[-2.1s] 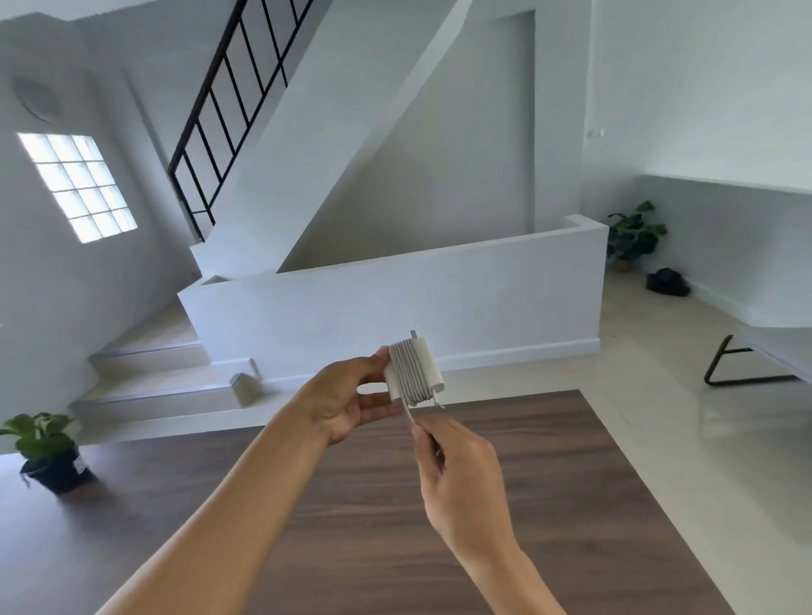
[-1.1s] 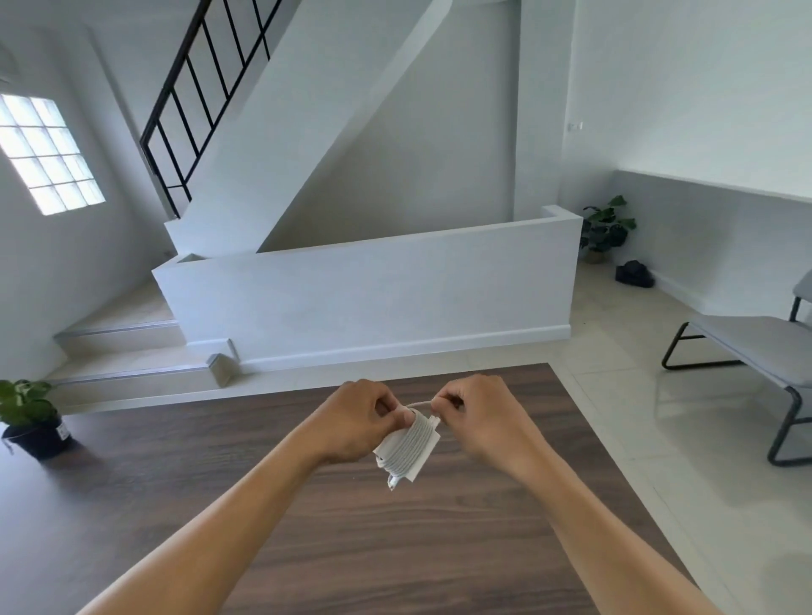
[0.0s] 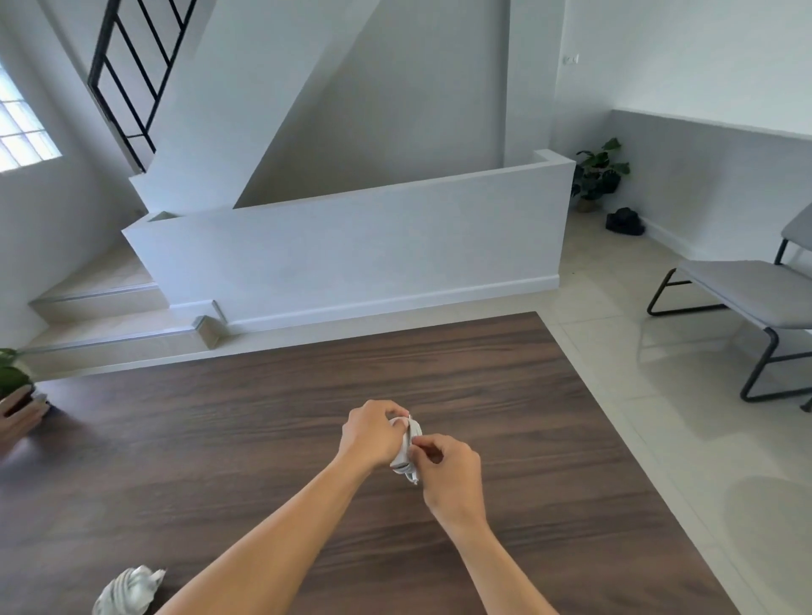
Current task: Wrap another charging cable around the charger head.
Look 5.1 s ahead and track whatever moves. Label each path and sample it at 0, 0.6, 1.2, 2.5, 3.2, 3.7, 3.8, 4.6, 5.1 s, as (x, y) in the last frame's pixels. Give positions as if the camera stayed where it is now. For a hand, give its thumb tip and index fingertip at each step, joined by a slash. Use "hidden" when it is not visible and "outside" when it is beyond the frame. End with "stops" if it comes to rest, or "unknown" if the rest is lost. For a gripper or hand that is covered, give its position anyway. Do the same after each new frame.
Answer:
large white square charger with wrapped cable: (406, 450) (416, 460) (422, 466) (427, 473) (423, 469) (413, 476) (411, 477) (403, 484) (393, 471)
left hand: (400, 416)/(413, 414) (412, 429)/(421, 435) (414, 435)/(424, 435) (424, 432)/(433, 437) (424, 440)/(427, 434) (410, 445)/(424, 445) (412, 446)/(422, 447) (403, 459)/(407, 445) (381, 471)/(374, 450)
right hand: (415, 449)/(405, 445) (424, 464)/(411, 464) (434, 462)/(428, 457) (423, 455)/(437, 467) (423, 444)/(430, 464) (420, 452)/(419, 467) (419, 451)/(416, 469) (406, 453)/(412, 480) (405, 461)/(398, 470)

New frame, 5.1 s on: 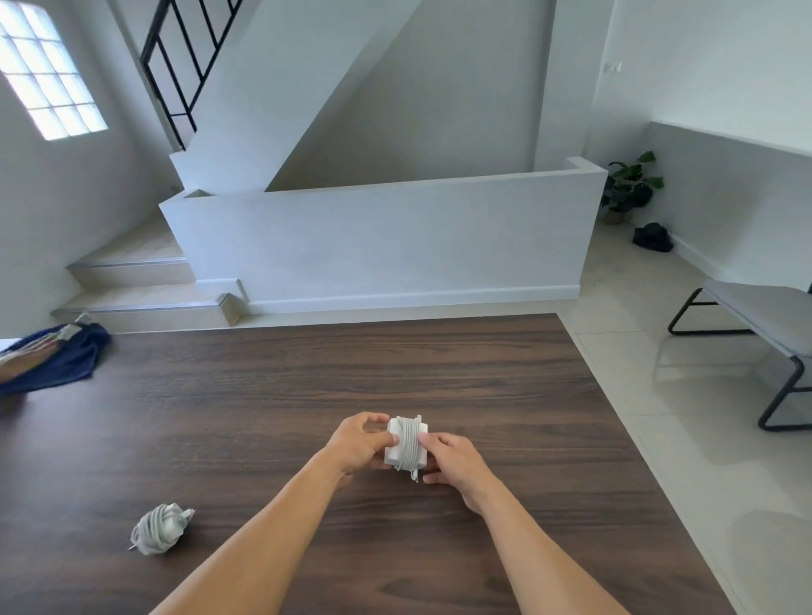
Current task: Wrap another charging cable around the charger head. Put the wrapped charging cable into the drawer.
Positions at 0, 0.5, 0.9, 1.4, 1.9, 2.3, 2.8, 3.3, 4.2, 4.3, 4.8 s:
large white square charger with wrapped cable: (407, 444) (320, 455) (251, 495) (231, 518) (225, 525) stops
left hand: (396, 442)/(390, 424) (304, 457)/(304, 443) (230, 498)/(231, 493) (209, 516)/(211, 515) (181, 532)/(180, 525) (133, 570)/(138, 577) outside outside outside outside outside
right hand: (420, 435)/(412, 444) (333, 447)/(326, 454) (261, 484)/(259, 488) (244, 504)/(238, 515) (259, 502)/(253, 516) (194, 557)/(201, 589) outside outside outside outside outside

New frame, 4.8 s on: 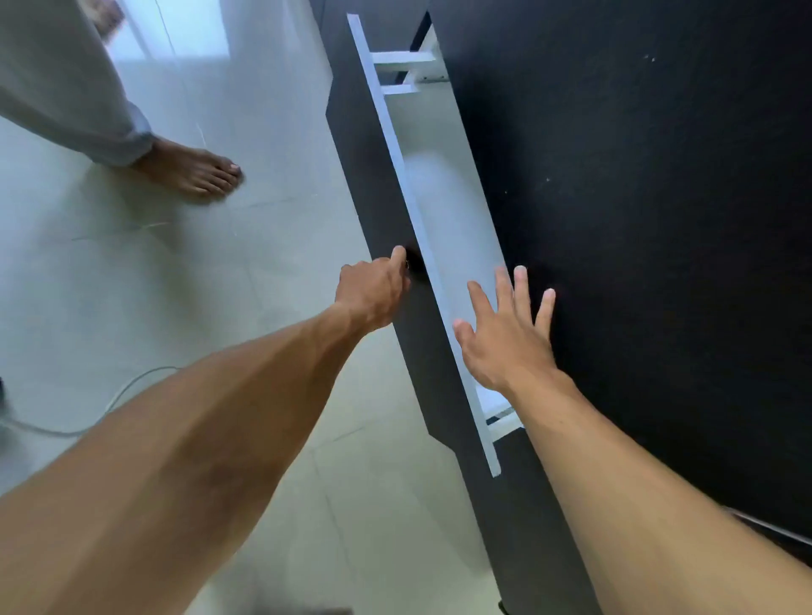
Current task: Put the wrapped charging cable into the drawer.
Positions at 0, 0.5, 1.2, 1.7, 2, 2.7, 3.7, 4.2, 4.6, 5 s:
large white square charger with wrapped cable: hidden hidden hidden hidden hidden hidden hidden (468, 365) (439, 341) (423, 343)
small white charger with wrapped cable: hidden hidden hidden hidden hidden hidden hidden (409, 268) (406, 284) (396, 297)
black drawer with white interior: (425, 260) (364, 274) (358, 284) stops
left hand: (398, 267)/(390, 268) (265, 305)/(269, 288) unknown
right hand: (458, 312)/(473, 271) (382, 370)/(403, 320) unknown

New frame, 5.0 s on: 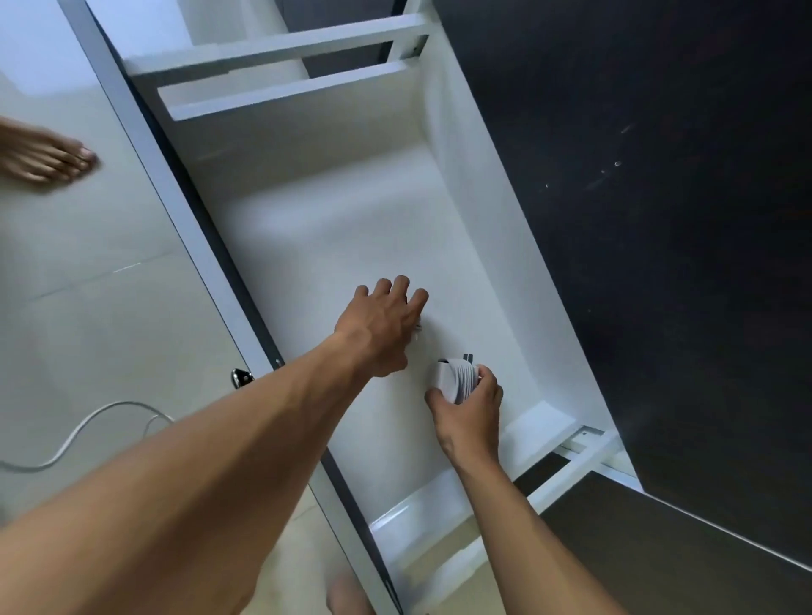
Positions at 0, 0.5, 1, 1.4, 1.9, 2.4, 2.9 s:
black drawer with white interior: (343, 292) (343, 292) (356, 273) (382, 257) (424, 239) (424, 254) (424, 248)
left hand: (394, 346)/(412, 298) (362, 348)/(356, 286) (256, 293)/(223, 290) (349, 268)/(310, 250) (512, 254)/(485, 278) (572, 267)/(581, 281) (601, 252)/(566, 278)
right hand: (429, 389)/(479, 364) (437, 424)/(438, 414) (342, 548)/(308, 538) (460, 465)/(419, 453) (629, 476)/(555, 432) (670, 455)/(617, 412) (671, 483)/(596, 427)

